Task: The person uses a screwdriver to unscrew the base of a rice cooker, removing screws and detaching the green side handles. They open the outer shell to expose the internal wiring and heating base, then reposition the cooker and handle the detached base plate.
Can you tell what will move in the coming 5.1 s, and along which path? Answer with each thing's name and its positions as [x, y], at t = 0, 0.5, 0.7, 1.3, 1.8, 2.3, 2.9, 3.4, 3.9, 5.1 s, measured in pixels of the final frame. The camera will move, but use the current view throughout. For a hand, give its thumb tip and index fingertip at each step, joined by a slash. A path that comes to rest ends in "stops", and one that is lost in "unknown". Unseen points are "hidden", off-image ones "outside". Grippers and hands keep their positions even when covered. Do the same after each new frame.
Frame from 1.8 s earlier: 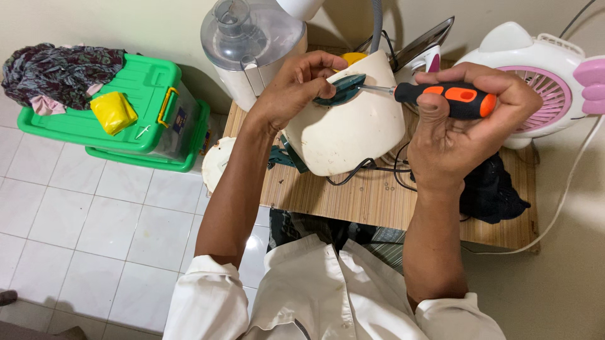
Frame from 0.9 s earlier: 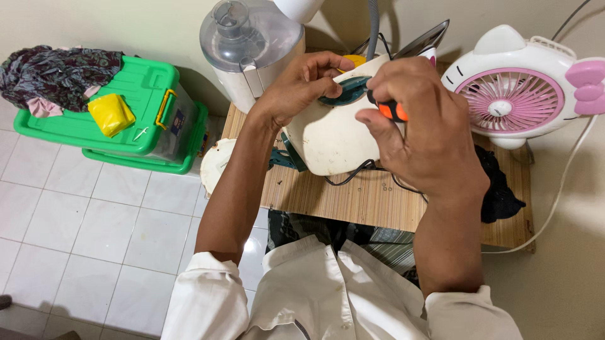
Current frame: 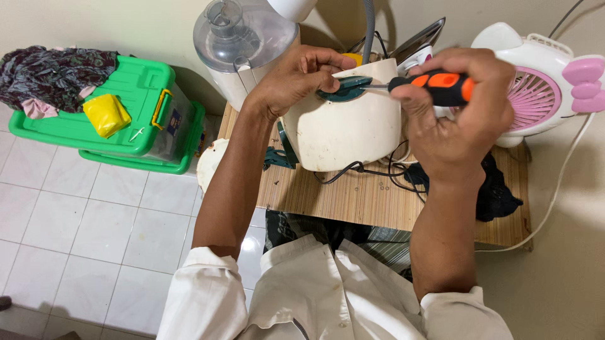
orange and black screwdriver: [421, 87] [423, 73] [425, 76] [417, 73] [405, 90] [414, 88] [415, 87] [431, 77] [442, 82] [411, 87]
left hand: [336, 85]/[352, 63] [350, 85]/[363, 66] [351, 83]/[364, 67] [343, 84]/[357, 63] [345, 81]/[358, 61] [348, 84]/[361, 64] [340, 68]/[355, 61] [346, 71]/[356, 62] [348, 72]/[358, 64] [339, 67]/[349, 59]
right hand: [390, 89]/[446, 67] [390, 64]/[447, 53] [402, 71]/[443, 62] [397, 77]/[422, 51] [402, 107]/[412, 78] [394, 113]/[427, 75] [385, 104]/[424, 73] [385, 73]/[457, 43] [406, 82]/[472, 61] [400, 101]/[435, 77]

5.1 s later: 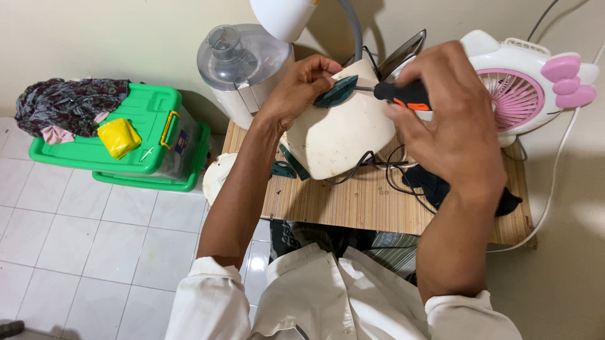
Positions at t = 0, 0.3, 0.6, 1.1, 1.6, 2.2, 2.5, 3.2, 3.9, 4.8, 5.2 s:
orange and black screwdriver: [397, 93] [399, 96] [404, 90] [410, 92] [409, 89] [420, 87] [381, 96] [381, 107] [384, 125] [384, 127] [389, 126]
cream rice cooker body: [342, 123] [341, 123] [342, 125] [339, 126] [338, 126] [340, 126] [340, 135] [341, 135] [340, 149] stops
dark green side handle: [337, 92] [336, 92] [340, 96] [337, 94] [336, 96] [339, 99] [343, 104] [342, 110] [343, 129] [344, 134] [349, 132]
left hand: [333, 81]/[342, 72] [332, 81]/[341, 72] [334, 86]/[345, 74] [334, 87]/[342, 73] [333, 88]/[340, 74] [334, 91]/[342, 79] [334, 99]/[345, 83] [330, 99]/[351, 90] [352, 125]/[354, 105] [346, 133]/[356, 135] [353, 127]/[363, 132]
right hand: [389, 106]/[418, 82] [394, 108]/[414, 88] [378, 97]/[420, 75] [381, 102]/[442, 76] [409, 94]/[433, 53] [391, 86]/[402, 68] [353, 106]/[350, 75] [356, 112]/[358, 85] [361, 134]/[359, 103] [361, 138]/[359, 107] [366, 137]/[363, 107]

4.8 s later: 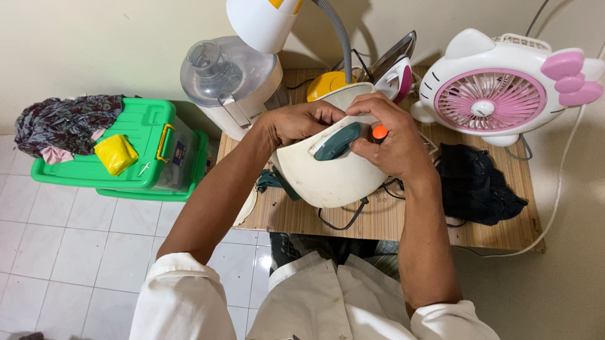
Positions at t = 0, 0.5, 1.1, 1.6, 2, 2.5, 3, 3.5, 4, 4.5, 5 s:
orange and black screwdriver: [379, 133] [384, 131] [386, 130] [397, 111] [396, 111] [391, 112] [389, 115] [382, 114] [394, 114] [395, 115] [399, 116]
cream rice cooker body: [333, 156] [337, 156] [336, 156] [338, 140] [337, 138] [336, 140] [338, 145] stops
dark green side handle: [337, 142] [343, 140] [344, 138] [354, 119] [352, 117] [349, 117] [343, 117] [336, 114] [346, 109] [349, 114] [355, 109]
left hand: [341, 139]/[351, 141] [348, 132]/[359, 136] [344, 126]/[351, 125] [257, 121]/[262, 128] [280, 157]/[280, 149] [268, 134]/[267, 128] [341, 133]/[345, 106] [332, 136]/[337, 100] [329, 142]/[330, 96] [326, 146]/[342, 118] [331, 142]/[348, 99]
right hand: [355, 145]/[351, 114] [361, 144]/[356, 113] [362, 142]/[359, 110] [368, 117]/[367, 91] [368, 117]/[366, 91] [364, 118]/[362, 92] [359, 120]/[361, 102] [350, 116]/[354, 100] [362, 110]/[363, 97] [366, 112]/[367, 100] [370, 108]/[374, 97]

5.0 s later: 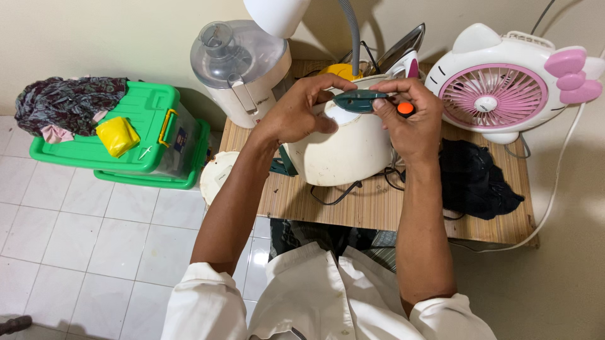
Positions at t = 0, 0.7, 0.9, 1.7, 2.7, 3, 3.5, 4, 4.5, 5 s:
orange and black screwdriver: [404, 109] [428, 124] [434, 132] [409, 171] [346, 199] [327, 208] [325, 202] [323, 197] [325, 208] [326, 218]
cream rice cooker body: [340, 138] [341, 136] [340, 120] [347, 130] stops
dark green side handle: [360, 100] [384, 116] [388, 122] [365, 160] [288, 191] [288, 189] [294, 197] [300, 186] [298, 190] [292, 190]
left hand: [335, 132]/[354, 90] [340, 146]/[357, 116] [342, 147]/[359, 118] [355, 195]/[363, 179] [268, 186]/[288, 164] [273, 183]/[291, 159] [270, 179]/[302, 158] [278, 135]/[282, 136] [299, 121]/[295, 127] [277, 138]/[276, 133]
right hand: [375, 100]/[380, 89] [397, 120]/[399, 103] [399, 125]/[405, 111] [374, 167]/[382, 154] [290, 216]/[280, 198] [301, 200]/[299, 191] [302, 215]/[280, 192] [297, 199]/[296, 176] [300, 204]/[299, 185] [305, 212]/[310, 200]

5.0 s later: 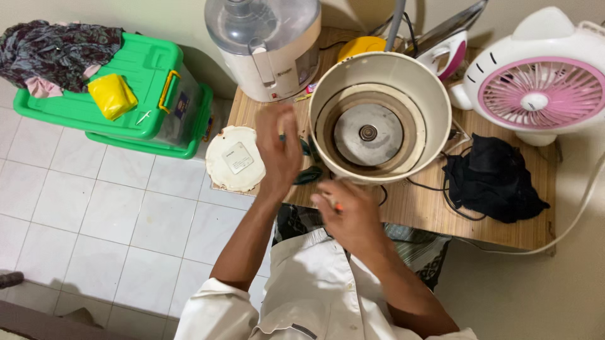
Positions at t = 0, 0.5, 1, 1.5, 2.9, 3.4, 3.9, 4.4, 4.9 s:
orange and black screwdriver: [337, 207] [433, 187] [422, 193] [422, 193] [432, 198] [431, 200] [444, 205] [330, 200] [280, 197]
cream rice cooker body: [379, 117] [368, 112] [392, 96] [374, 106] [380, 127] [379, 127] [385, 128] stops
left hand: [291, 116]/[291, 111] [367, 174]/[363, 165] [324, 153]/[312, 139] [295, 141]/[305, 132] [315, 162]/[333, 159] [321, 181]/[327, 173] [320, 184]/[327, 180] [259, 188]/[255, 187] [223, 158]/[226, 158]
right hand: [315, 199]/[321, 186] [422, 158]/[426, 161] [429, 148]/[427, 152] [442, 142]/[428, 137] [430, 134]/[425, 128] [427, 136]/[425, 130] [437, 138]/[441, 128] [303, 196]/[305, 182] [273, 204]/[284, 171]

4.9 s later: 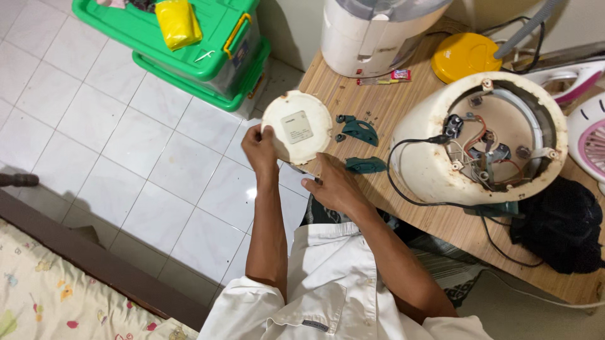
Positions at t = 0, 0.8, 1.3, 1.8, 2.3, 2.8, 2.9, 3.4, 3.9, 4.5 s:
orange and black screwdriver: [312, 177] [418, 199] [470, 224] [480, 218] [477, 220] [479, 220] [488, 215] [508, 199] [502, 204] [497, 201]
round cream base plate: [297, 127] [375, 113] [495, 151] [503, 136] [500, 136] [500, 135] [502, 135] [498, 136] stops
left hand: [267, 122]/[269, 121] [301, 116]/[300, 112] [403, 141]/[401, 125] [409, 129]/[410, 111] [396, 150]/[411, 121] [389, 158]/[407, 121] [389, 159]/[406, 122] [392, 145]/[405, 111] [397, 110]/[416, 97] [402, 98]/[414, 93]
right hand: [304, 181]/[323, 151] [392, 178]/[416, 144] [499, 181]/[525, 167] [502, 167]/[521, 152] [493, 174]/[515, 157] [491, 173]/[513, 156] [492, 172]/[519, 154] [478, 177]/[518, 154] [458, 189]/[508, 154] [449, 184]/[501, 153]

